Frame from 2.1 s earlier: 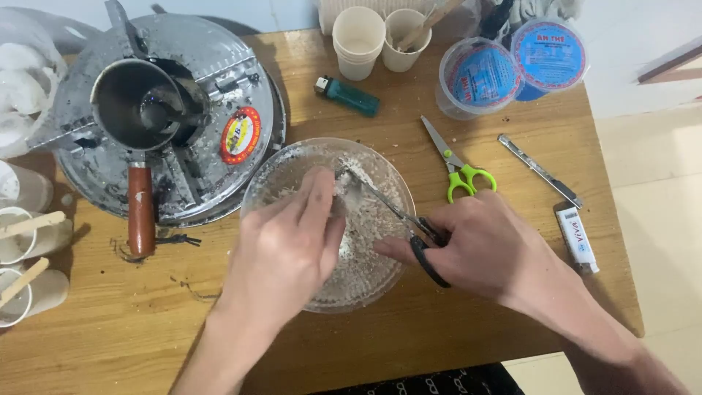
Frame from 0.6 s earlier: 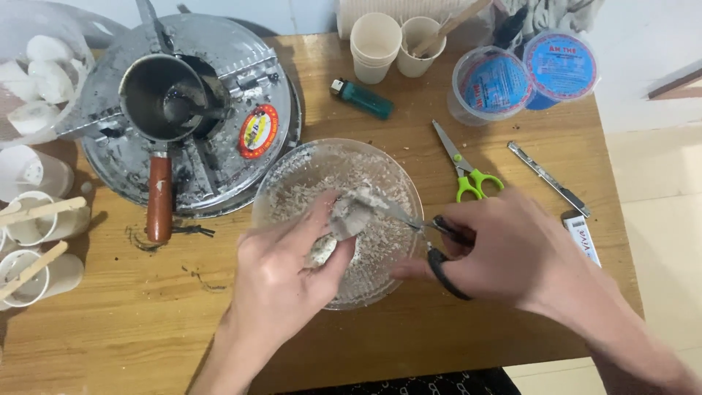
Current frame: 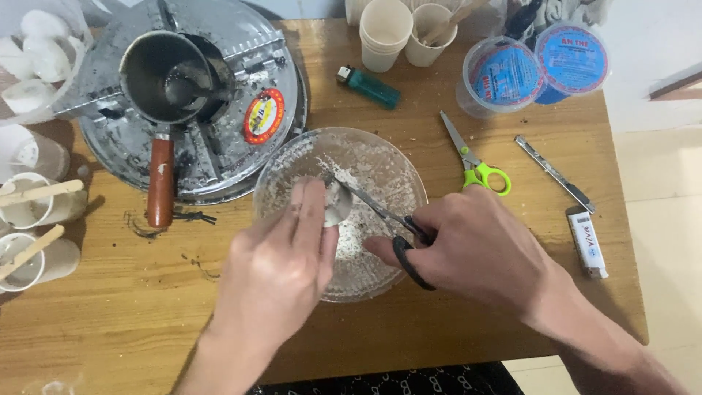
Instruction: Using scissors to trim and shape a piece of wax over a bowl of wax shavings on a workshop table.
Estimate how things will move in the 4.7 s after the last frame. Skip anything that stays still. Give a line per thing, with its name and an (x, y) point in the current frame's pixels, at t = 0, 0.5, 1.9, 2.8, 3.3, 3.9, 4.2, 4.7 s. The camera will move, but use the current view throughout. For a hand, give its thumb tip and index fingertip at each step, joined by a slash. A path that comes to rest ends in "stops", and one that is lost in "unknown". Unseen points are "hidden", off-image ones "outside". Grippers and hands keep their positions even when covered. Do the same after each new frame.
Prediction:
black-handled scissors: (391, 219) (415, 219) (436, 189) (496, 199) (498, 175) (484, 177) (472, 179) (478, 193)
gray-white wax piece with wick: (336, 204) (338, 212) (362, 208) (315, 211) (405, 188) (420, 140) (405, 143) (384, 132)
left hand: (324, 213)/(325, 181) (332, 230)/(328, 189) (364, 232)/(361, 232) (335, 236)/(296, 201) (425, 220)/(407, 165) (428, 157)/(419, 110) (423, 175)/(413, 113) (402, 165)/(390, 93)
right hand: (369, 245)/(448, 250) (391, 265)/(482, 242) (523, 169)/(507, 209) (499, 231)/(543, 214) (488, 217)/(555, 196) (464, 197)/(532, 192) (453, 203)/(518, 200) (464, 208)/(528, 204)

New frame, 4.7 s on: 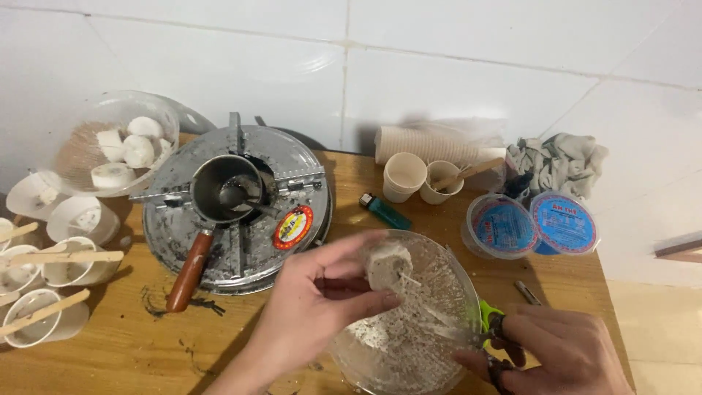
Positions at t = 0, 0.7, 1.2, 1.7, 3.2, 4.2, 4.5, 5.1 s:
black-handled scissors: (469, 338) (478, 325) (482, 324) (472, 325) (473, 345) (471, 342) (459, 339) (458, 334)
gray-white wax piece with wick: (388, 269) (391, 277) (410, 290) (432, 297) (407, 304) (396, 293) (411, 305) (404, 297)
left hand: (400, 302)/(398, 237) (402, 307)/(386, 270) (412, 322)/(413, 281) (428, 324)/(444, 288) (401, 327)/(408, 283) (391, 311)/(391, 279) (402, 327)/(404, 287) (393, 315)/(394, 277)
right hand: (456, 351)/(516, 361) (454, 343)/(500, 345) (451, 349)/(500, 345) (443, 356)/(503, 356) (446, 378)/(517, 383) (448, 376)/(521, 373) (430, 380)/(494, 367) (428, 372)/(500, 371)

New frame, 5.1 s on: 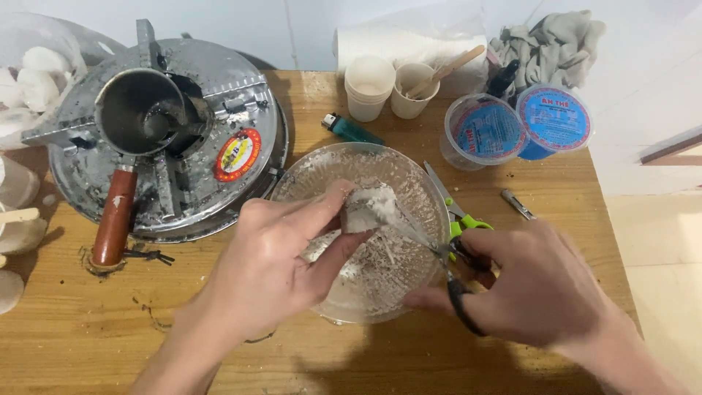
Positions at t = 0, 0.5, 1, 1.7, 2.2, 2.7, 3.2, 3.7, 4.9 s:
black-handled scissors: (440, 251) (450, 254) (442, 259) (410, 246) (425, 233) (416, 237) (424, 240) (429, 240) (421, 237)
gray-white wax piece with wick: (369, 211) (367, 209) (378, 220) (334, 236) (327, 209) (338, 214) (340, 208) (337, 209) (359, 225)
left hand: (359, 234)/(353, 188) (357, 233)/(354, 191) (368, 244)/(363, 200) (328, 266)/(327, 215) (328, 239)/(336, 202) (331, 242)/(335, 194) (327, 233)/(335, 187) (323, 231)/(329, 183) (352, 241)/(339, 195)
right hand: (409, 295)/(487, 283) (422, 293)/(508, 279) (412, 295)/(490, 285) (389, 301)/(470, 268) (400, 283)/(486, 254) (391, 281)/(477, 254) (398, 298)/(477, 266) (410, 285)/(493, 265) (395, 277)/(478, 271)

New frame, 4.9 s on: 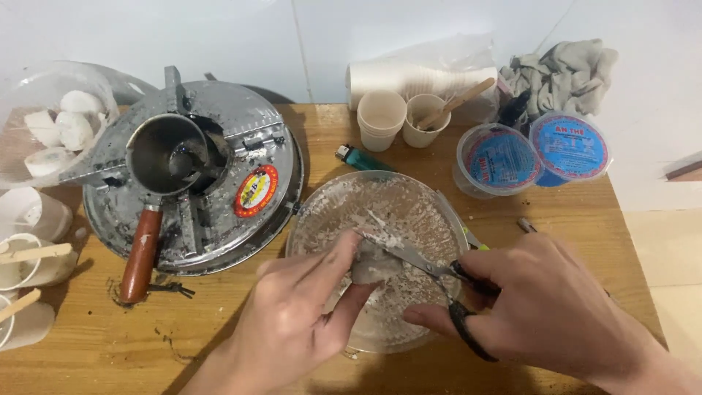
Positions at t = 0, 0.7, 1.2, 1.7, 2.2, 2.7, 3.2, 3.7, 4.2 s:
black-handled scissors: (437, 272) (451, 264) (433, 272) (432, 273) (433, 270) (445, 251) (477, 240) (530, 218) (491, 226)
gray-white wax piece with wick: (374, 264) (362, 251) (364, 255) (370, 265) (367, 258) (351, 244) (343, 220) (348, 228) (368, 221)
left hand: (368, 280)/(355, 236) (353, 273)/(347, 227) (357, 275)/(342, 227) (357, 270)/(348, 232) (356, 274)/(346, 236) (368, 275)/(367, 224) (355, 240)/(336, 275) (380, 228)/(296, 266) (363, 202)/(384, 207)
right hand: (411, 314)/(496, 309) (425, 311)/(523, 300) (415, 309)/(499, 311) (402, 328)/(481, 305) (415, 305)/(500, 309) (451, 281)/(528, 277) (548, 257)/(572, 287) (545, 282)/(592, 265) (468, 260)/(556, 268)

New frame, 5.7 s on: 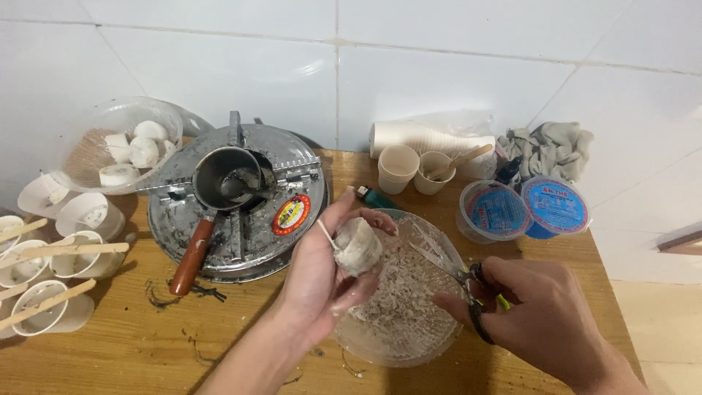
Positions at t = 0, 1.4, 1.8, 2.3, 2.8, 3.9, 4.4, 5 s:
black-handled scissors: (461, 278) (472, 260) (473, 260) (483, 299) (503, 316) (541, 333) (462, 327) (424, 315)
gray-white wax piece with wick: (358, 246) (394, 260) (388, 253) stops
left hand: (350, 194)/(394, 234) (420, 284)/(379, 269) (418, 287)/(394, 227) (426, 285)/(444, 269) (436, 287)/(444, 285) (368, 285)/(380, 307) (310, 230)/(404, 229) (372, 280)/(371, 264)
right hand: (440, 299)/(494, 308) (463, 274)/(521, 295) (461, 281)/(521, 296) (472, 338)/(568, 339) (499, 368)/(569, 353) (521, 373)/(586, 363) (503, 364)/(482, 306) (462, 338)/(454, 298)

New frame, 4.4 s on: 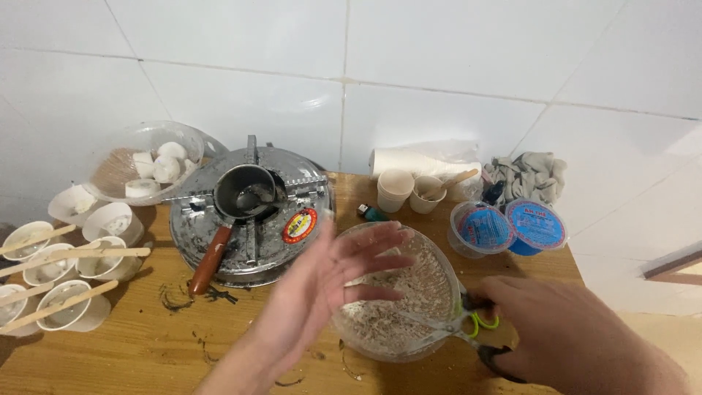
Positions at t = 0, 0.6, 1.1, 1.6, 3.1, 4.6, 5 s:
black-handled scissors: (453, 327) (419, 315) (463, 289) (462, 307) (526, 339) (518, 323) (471, 295)
gray-white wax piece with wick: (386, 256) (386, 256) (386, 256) hidden (393, 260) (403, 273) (393, 254)
left hand: (326, 219)/(401, 226) (373, 271)/(372, 259) (376, 265)/(377, 242) (414, 265)/(443, 237) (389, 285)/(392, 255) (406, 297)/(406, 261) (406, 281)/(406, 232)
right hand: (490, 360)/(471, 308) (453, 335)/(445, 300) (500, 316)/(493, 272) (498, 336)/(494, 288) (549, 379)/(589, 370) (536, 357)/(530, 339) (465, 358)/(494, 324)

